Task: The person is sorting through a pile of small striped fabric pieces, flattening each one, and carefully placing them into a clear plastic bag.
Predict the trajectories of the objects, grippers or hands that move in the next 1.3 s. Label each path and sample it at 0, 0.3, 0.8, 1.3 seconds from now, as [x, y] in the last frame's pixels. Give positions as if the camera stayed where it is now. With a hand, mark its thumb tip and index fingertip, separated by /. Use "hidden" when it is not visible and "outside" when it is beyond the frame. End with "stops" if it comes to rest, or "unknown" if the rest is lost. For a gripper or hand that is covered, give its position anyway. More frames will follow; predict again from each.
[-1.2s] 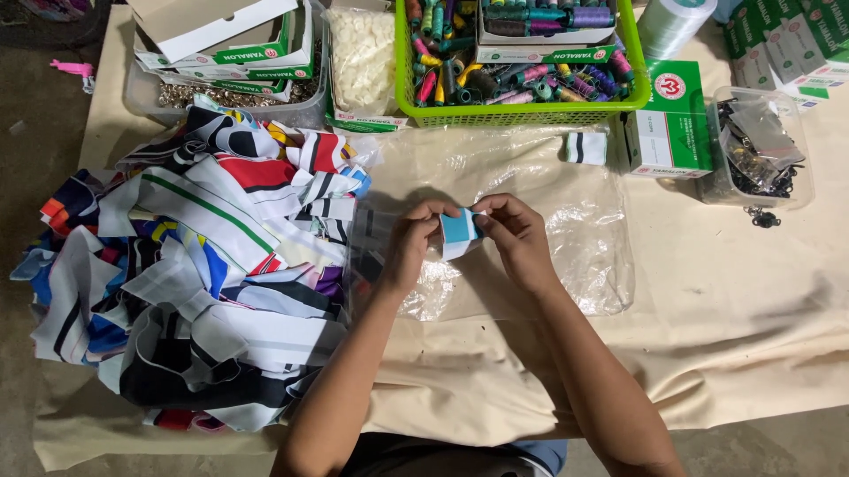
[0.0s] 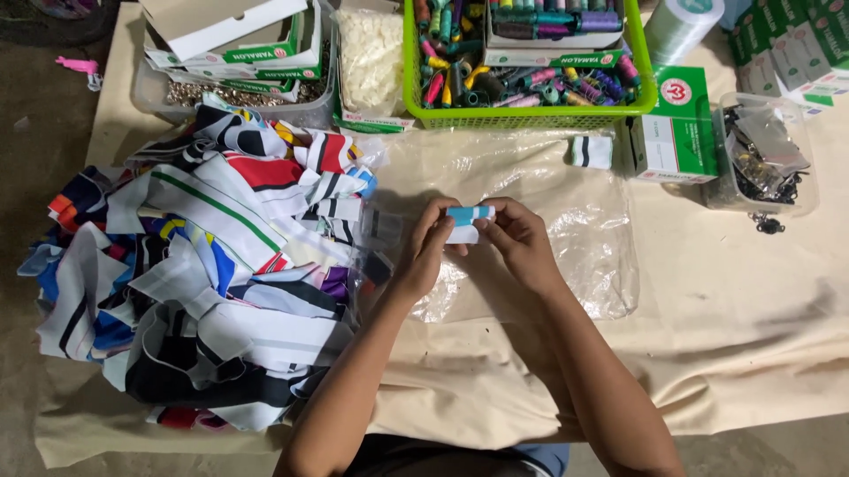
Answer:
small blue and white striped fabric piece: [466, 223] [475, 223] [468, 215] [516, 193]
left hand: [450, 212]/[462, 212] [458, 211]/[463, 205] [462, 214]/[461, 216] [469, 218]/[464, 207]
right hand: [480, 221]/[474, 209] [501, 217]/[479, 204] [478, 217]/[478, 201] [536, 189]/[539, 193]

